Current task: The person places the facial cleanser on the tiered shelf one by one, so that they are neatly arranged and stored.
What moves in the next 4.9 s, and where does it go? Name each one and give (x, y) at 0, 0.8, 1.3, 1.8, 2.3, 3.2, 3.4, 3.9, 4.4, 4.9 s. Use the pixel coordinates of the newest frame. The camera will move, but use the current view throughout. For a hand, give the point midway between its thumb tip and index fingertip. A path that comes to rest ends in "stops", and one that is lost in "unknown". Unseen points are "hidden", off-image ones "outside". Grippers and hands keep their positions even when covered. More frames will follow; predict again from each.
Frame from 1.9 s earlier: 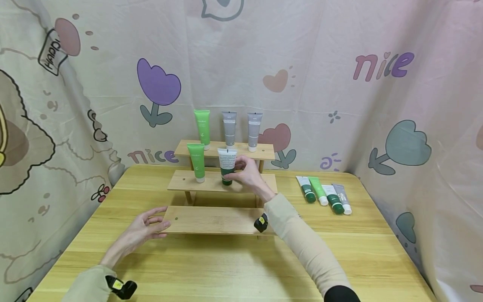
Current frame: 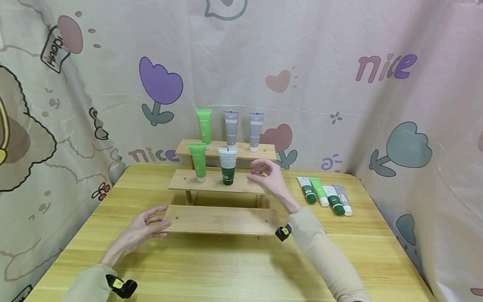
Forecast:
white and dark green tube: (307, 190) (307, 190) (307, 190) (307, 190) (307, 190) (306, 193) (304, 193) (300, 199) stops
right hand: (245, 171) (307, 190) (307, 196) (305, 199) (305, 199) (300, 201) (300, 202) (304, 205) stops

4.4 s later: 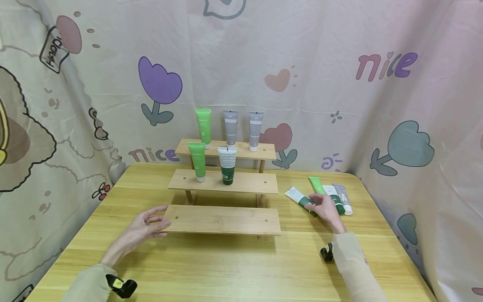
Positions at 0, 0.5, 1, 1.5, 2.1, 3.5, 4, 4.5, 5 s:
white and dark green tube: (300, 199) (300, 199) (300, 198) (300, 195) (301, 191) (300, 178) (296, 175) (292, 171) (285, 169)
right hand: (304, 203) (303, 204) (304, 204) (305, 201) (304, 197) (299, 184) (295, 180) (290, 177) (282, 176)

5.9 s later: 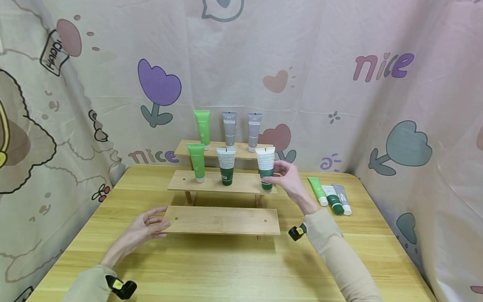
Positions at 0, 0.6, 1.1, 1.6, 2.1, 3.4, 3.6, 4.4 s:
white and dark green tube: (266, 168) (259, 168) (256, 168) stops
right hand: (262, 173) (254, 172) (250, 172) (248, 172) (247, 172) (259, 173) (277, 174) (314, 195)

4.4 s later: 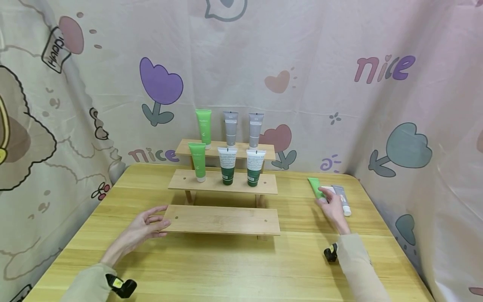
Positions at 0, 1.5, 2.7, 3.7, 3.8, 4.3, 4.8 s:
light green tube: (316, 188) (317, 190) (309, 198) (307, 197) (307, 197) (306, 195) (306, 187)

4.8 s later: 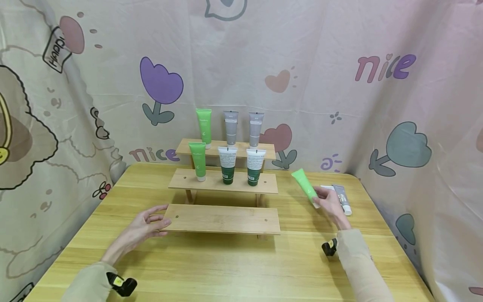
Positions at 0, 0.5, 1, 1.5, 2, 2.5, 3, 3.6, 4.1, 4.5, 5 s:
light green tube: (306, 186) (307, 180) (304, 174) (301, 171) (292, 171) (281, 173) (267, 177) (245, 181) (228, 186) (214, 190) (200, 195)
right hand: (309, 195) (307, 189) (303, 184) (299, 181) (289, 180) (276, 183) (262, 186) (239, 190) (221, 194) (208, 199) (193, 204)

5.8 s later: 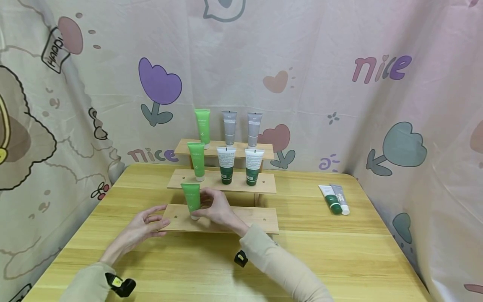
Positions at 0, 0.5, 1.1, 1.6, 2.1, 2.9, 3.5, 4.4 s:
right hand: (186, 208) (186, 208) (187, 207) (209, 201) (254, 191) (307, 190) (312, 195) (321, 197)

